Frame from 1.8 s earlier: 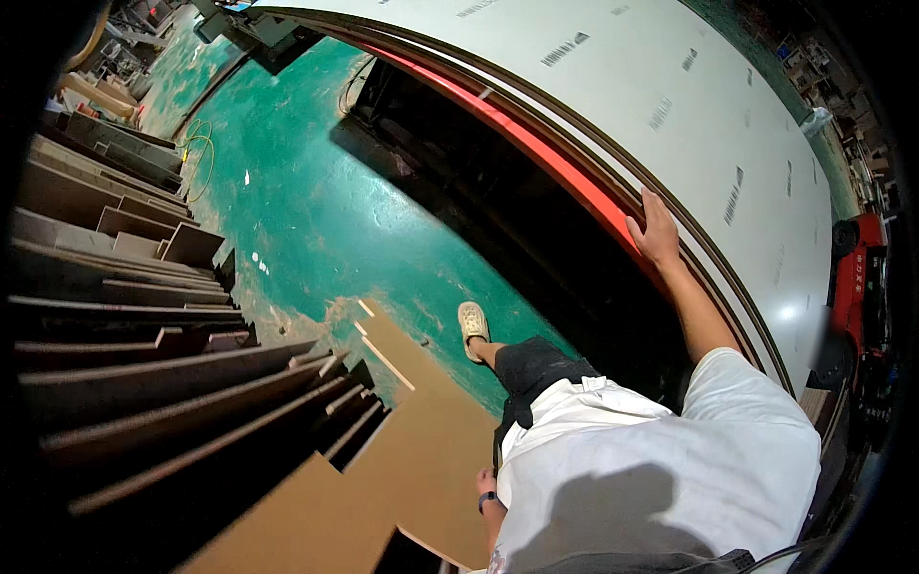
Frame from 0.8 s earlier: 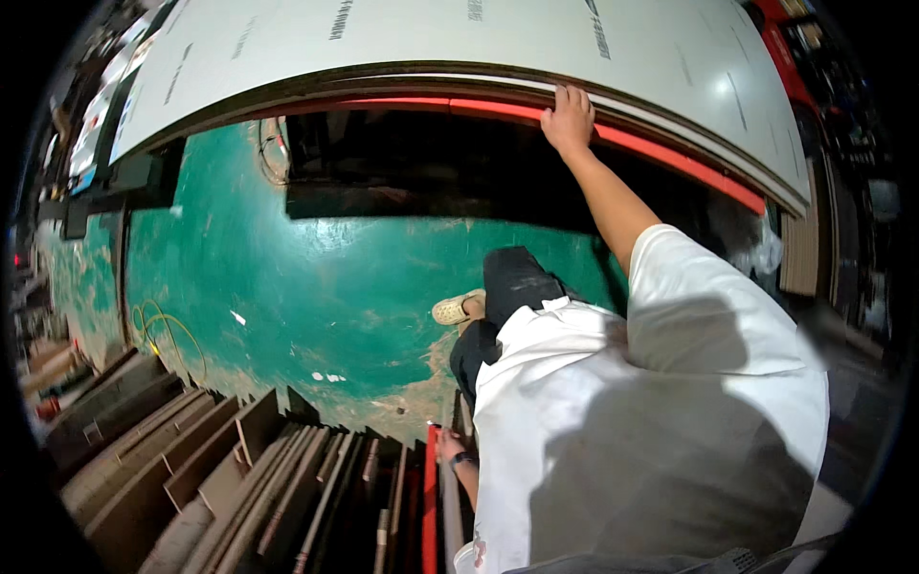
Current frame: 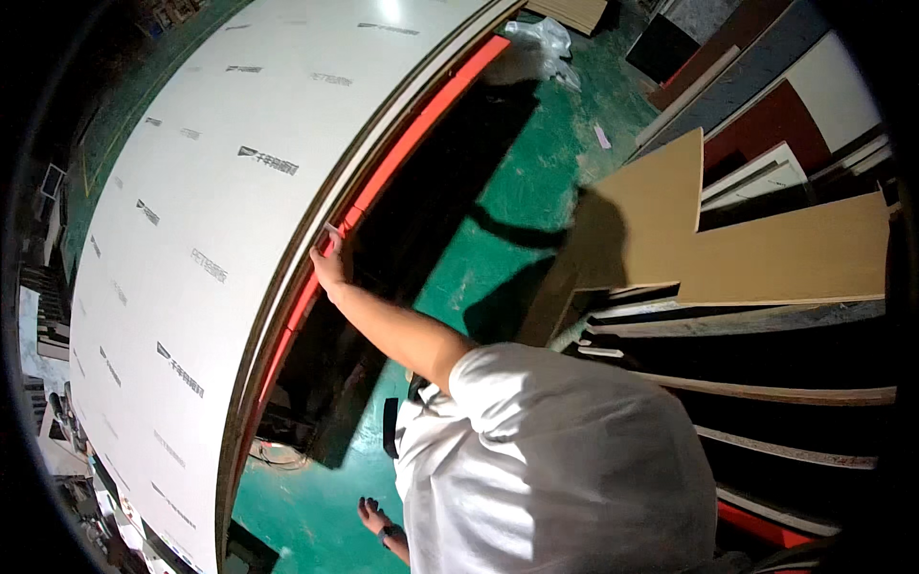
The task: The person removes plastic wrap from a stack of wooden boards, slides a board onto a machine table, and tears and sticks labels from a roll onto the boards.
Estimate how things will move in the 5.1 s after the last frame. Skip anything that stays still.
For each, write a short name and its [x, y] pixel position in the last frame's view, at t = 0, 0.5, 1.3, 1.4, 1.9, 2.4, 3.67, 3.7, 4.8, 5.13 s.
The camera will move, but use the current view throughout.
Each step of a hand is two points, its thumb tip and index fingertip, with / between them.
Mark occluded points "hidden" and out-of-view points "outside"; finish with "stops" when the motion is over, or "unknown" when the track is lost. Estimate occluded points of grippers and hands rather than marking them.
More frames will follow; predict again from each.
right hand: [299, 266]/[312, 246] [305, 248]/[323, 247] [304, 285]/[287, 276] [304, 291]/[287, 283] [276, 408]/[257, 406] [239, 496]/[218, 494] outside outside outside outside

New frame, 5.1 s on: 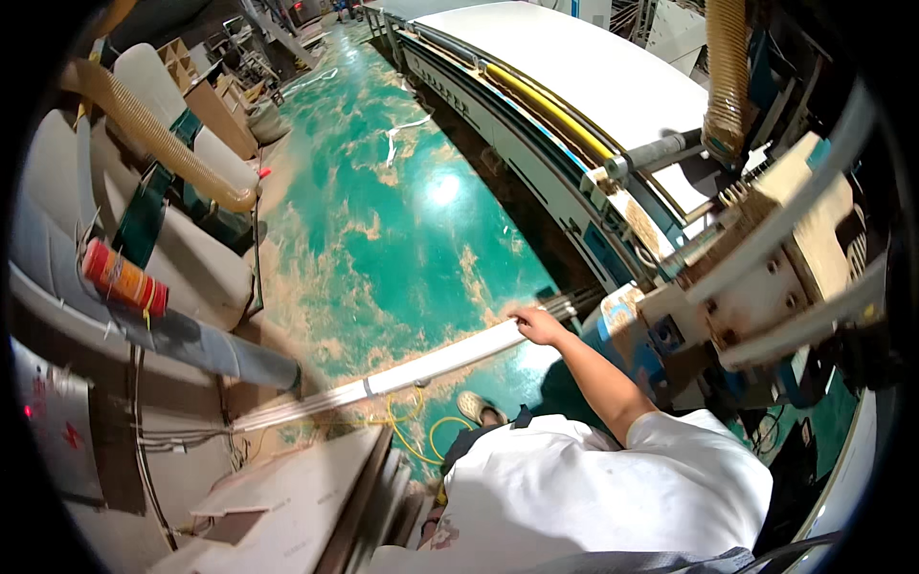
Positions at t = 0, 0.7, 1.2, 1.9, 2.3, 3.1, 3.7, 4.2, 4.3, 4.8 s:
left hand: [447, 500]/[445, 501] [372, 309]/[370, 310] [373, 234]/[373, 238] [361, 136]/[360, 139] [345, 139]/[345, 143] [334, 82]/[333, 85] [331, 92]/[330, 95] [338, 51]/[338, 53] [347, 44]/[347, 46] [380, 14]/[384, 11]
right hand: [520, 326]/[511, 313] [555, 340]/[557, 344] [450, 138]/[451, 136] [475, 190]/[480, 196] [439, 75]/[442, 77] [420, 76]/[422, 79] [367, 40]/[371, 41] [395, 66]/[396, 65] [397, 62]/[398, 62] [379, 27]/[382, 28]

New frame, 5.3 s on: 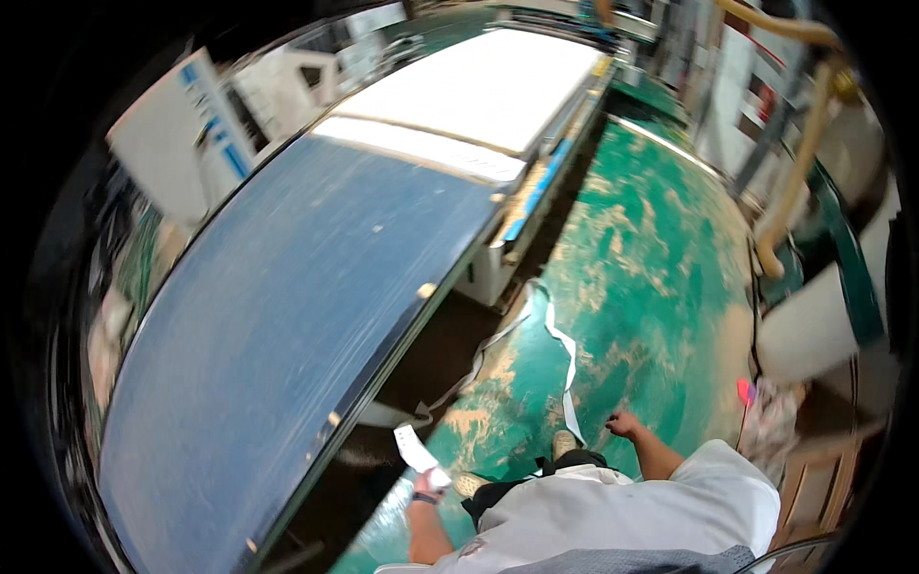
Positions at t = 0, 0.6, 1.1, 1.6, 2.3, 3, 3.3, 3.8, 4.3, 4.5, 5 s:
roll of white labels: [428, 471] [666, 368] [696, 315] [705, 239] [678, 173] [651, 109] [645, 99] [635, 87] [628, 78] stops
left hand: [436, 464]/[433, 462] [670, 361]/[662, 353] [691, 306]/[688, 302] [696, 232]/[697, 236] [674, 164]/[672, 164] [645, 101]/[644, 102] [639, 92]/[638, 93] [628, 81]/[628, 83] stops
right hand: [606, 426]/[609, 424] [682, 364]/[665, 360] [729, 210]/[722, 209] [733, 167]/[727, 168] [671, 140]/[668, 143] [643, 79]/[639, 82] [634, 70]/[631, 73] [625, 62]/[623, 65] [628, 61]/[630, 67] [633, 70]/[631, 69] [629, 73]/[626, 73]

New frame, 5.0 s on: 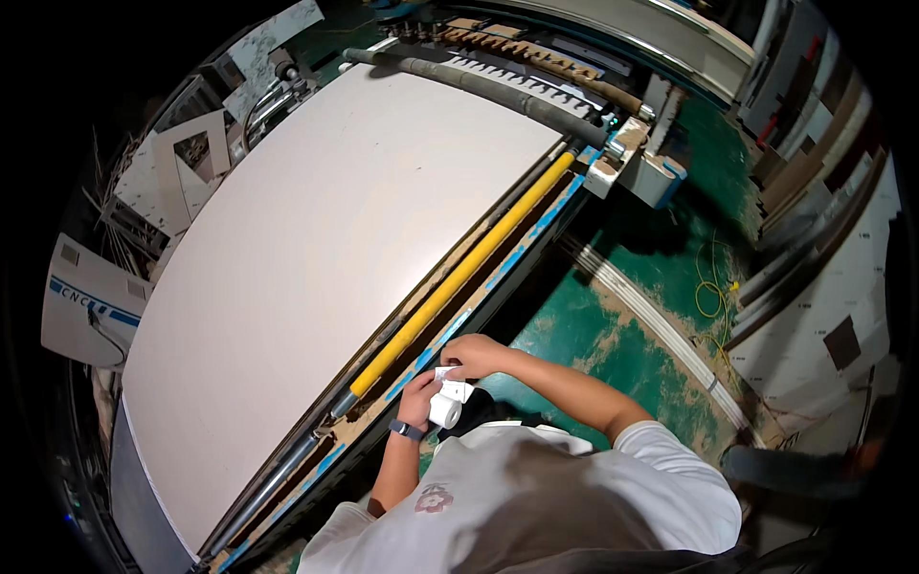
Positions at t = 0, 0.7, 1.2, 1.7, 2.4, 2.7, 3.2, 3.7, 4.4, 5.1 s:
roll of white labels: [447, 408] [439, 372] [452, 323] [450, 359] [417, 448] [383, 460] [347, 490] [313, 559] [274, 566] [240, 568]
white printed label: [445, 375] [423, 138] [449, 124] [452, 122] [452, 122] [452, 122] [452, 122] [452, 122] [452, 122] hidden
white printed label: hidden hidden hidden [400, 331] [387, 434] [305, 330] [333, 282] stops
left hand: [439, 382]/[445, 371] [419, 360]/[422, 359] [434, 316]/[424, 315] [421, 355]/[406, 351] [397, 445]/[393, 440] [366, 455]/[363, 448] [331, 486]/[331, 481] [298, 550]/[294, 541] [267, 558]/[265, 554] [237, 558]/[236, 555]
right hand: [450, 377]/[450, 364] [423, 145]/[420, 149] [441, 156]/[443, 140] [396, 296]/[388, 331] [389, 434]/[380, 430] [319, 322]/[317, 327] [332, 334]/[334, 303] [252, 526]/[266, 541] [215, 527]/[227, 541] [193, 529]/[201, 536]

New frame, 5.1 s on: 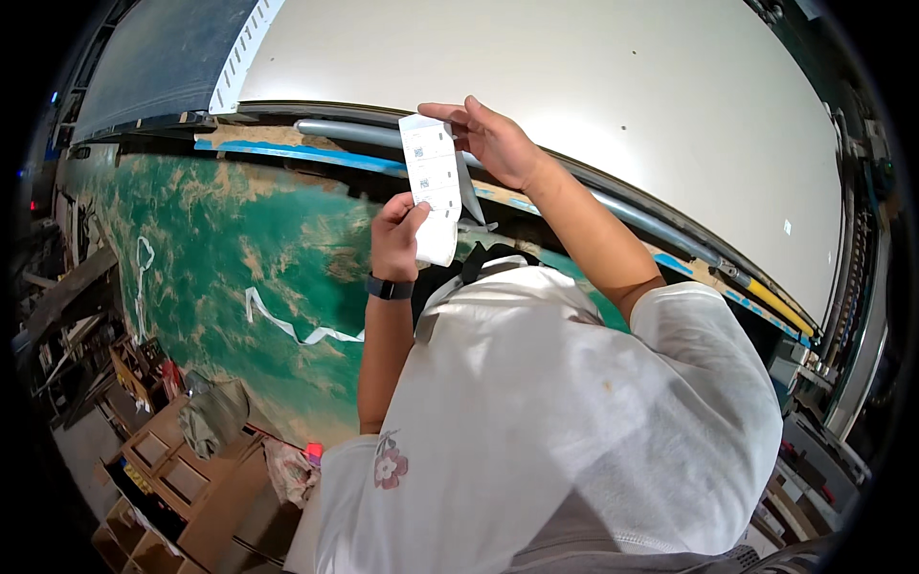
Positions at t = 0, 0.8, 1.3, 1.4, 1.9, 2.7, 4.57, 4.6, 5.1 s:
roll of white labels: [437, 241] [284, 191] [251, 157] [245, 155] [223, 149] [229, 122] [196, 184] [194, 181] [160, 174]
white printed label: hidden hidden [233, 113] [228, 115] [315, 35] [250, 37] stops
white printed label: hidden hidden hidden hidden hidden [205, 78] outside stops
left hand: [425, 207]/[428, 198] [275, 168]/[280, 159] [252, 139]/[256, 136] [244, 137]/[251, 133] [221, 132]/[235, 121] [232, 100]/[243, 86] [190, 174]/[199, 166] [187, 168]/[196, 161] [165, 157]/[176, 145]
right hand: [467, 94]/[421, 110] [290, 129]/[297, 130] [258, 123]/[269, 121] [250, 133]/[262, 128] [346, 38]/[342, 38] [241, 82]/[252, 64] outside outside [162, 182]/[174, 169]

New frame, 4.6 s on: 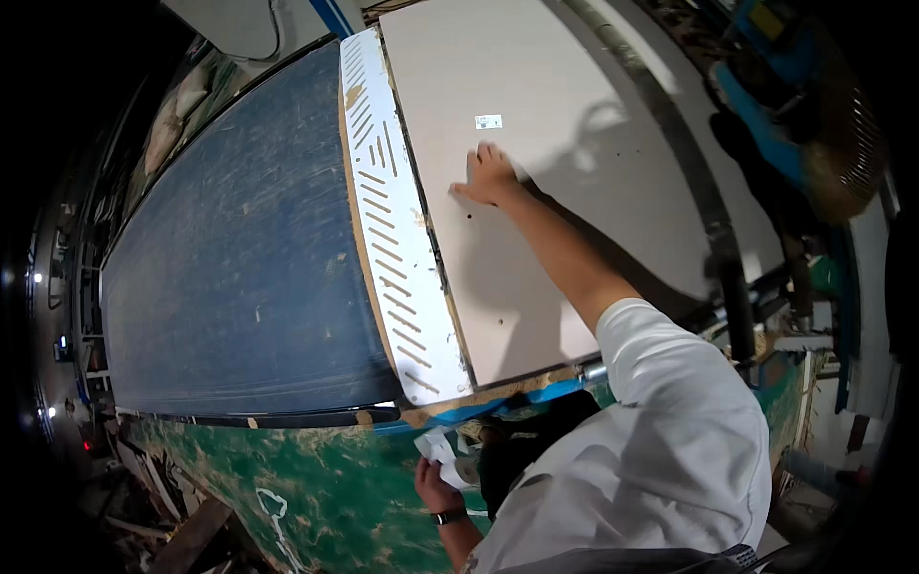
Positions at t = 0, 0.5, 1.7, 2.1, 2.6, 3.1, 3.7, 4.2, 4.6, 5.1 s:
roll of white labels: [455, 471] [396, 485] outside outside [775, 525] [821, 437] [853, 346] [855, 289] [847, 295] [852, 280]
white printed label: hidden hidden outside [741, 569] [806, 501] [838, 412] [855, 329] [851, 256] [800, 127] [800, 119]
left hand: [435, 464]/[433, 450] [385, 465]/[386, 445] outside [711, 569]/[704, 568] [785, 509]/[785, 506] [828, 429]/[831, 416] [852, 333]/[851, 328] [849, 280]/[845, 268] [844, 289]/[838, 286] [850, 278]/[845, 276]
right hand: [462, 180]/[478, 162] [431, 496]/[429, 475] outside [754, 573]/[754, 567] [817, 500]/[817, 494] [847, 405]/[841, 409] [860, 330]/[858, 326] [857, 254]/[854, 253] [801, 124]/[800, 124] [805, 143]/[798, 126]

